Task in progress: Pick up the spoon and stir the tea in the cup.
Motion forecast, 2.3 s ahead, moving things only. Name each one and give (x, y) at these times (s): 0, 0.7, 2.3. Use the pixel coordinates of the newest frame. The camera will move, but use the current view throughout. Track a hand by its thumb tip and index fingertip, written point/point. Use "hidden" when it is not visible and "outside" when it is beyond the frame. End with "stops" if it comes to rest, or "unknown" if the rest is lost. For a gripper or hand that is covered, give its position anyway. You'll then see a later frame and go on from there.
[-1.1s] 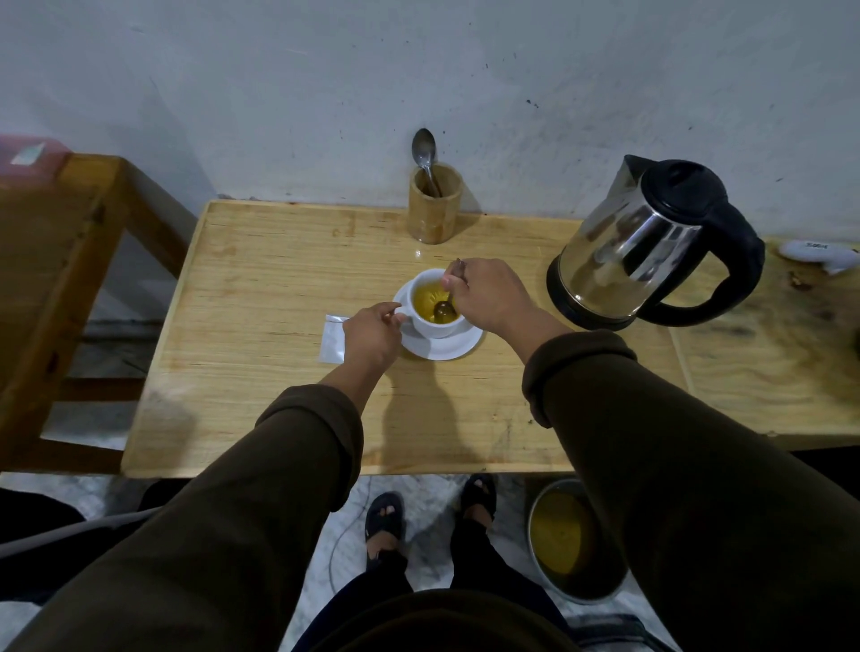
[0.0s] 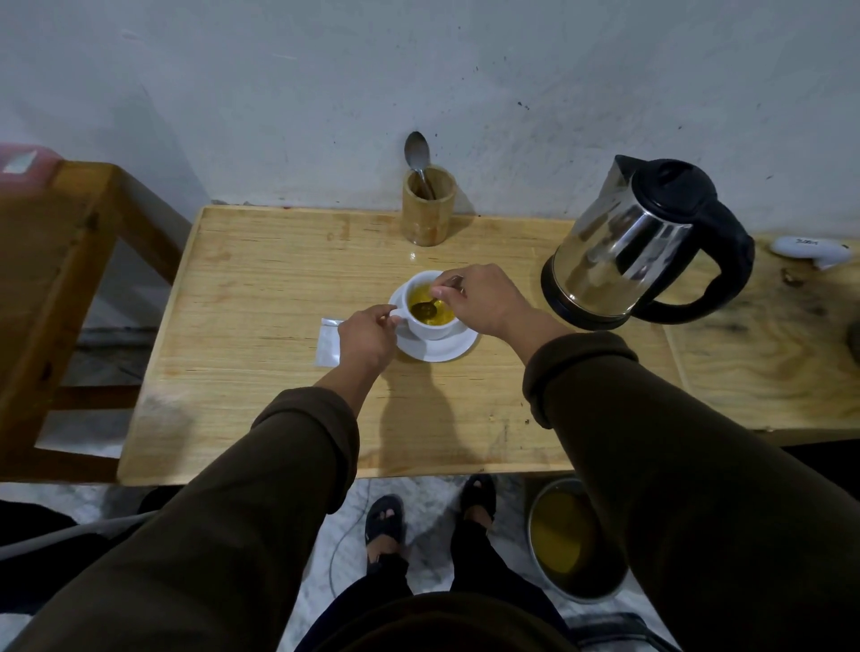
metal teaspoon: (438, 298) (455, 303) (496, 348)
left hand: (392, 313)/(392, 306) (394, 311)/(395, 307) (402, 345)/(393, 303)
right hand: (436, 289)/(430, 295) (486, 295)/(455, 297) (493, 369)/(494, 370)

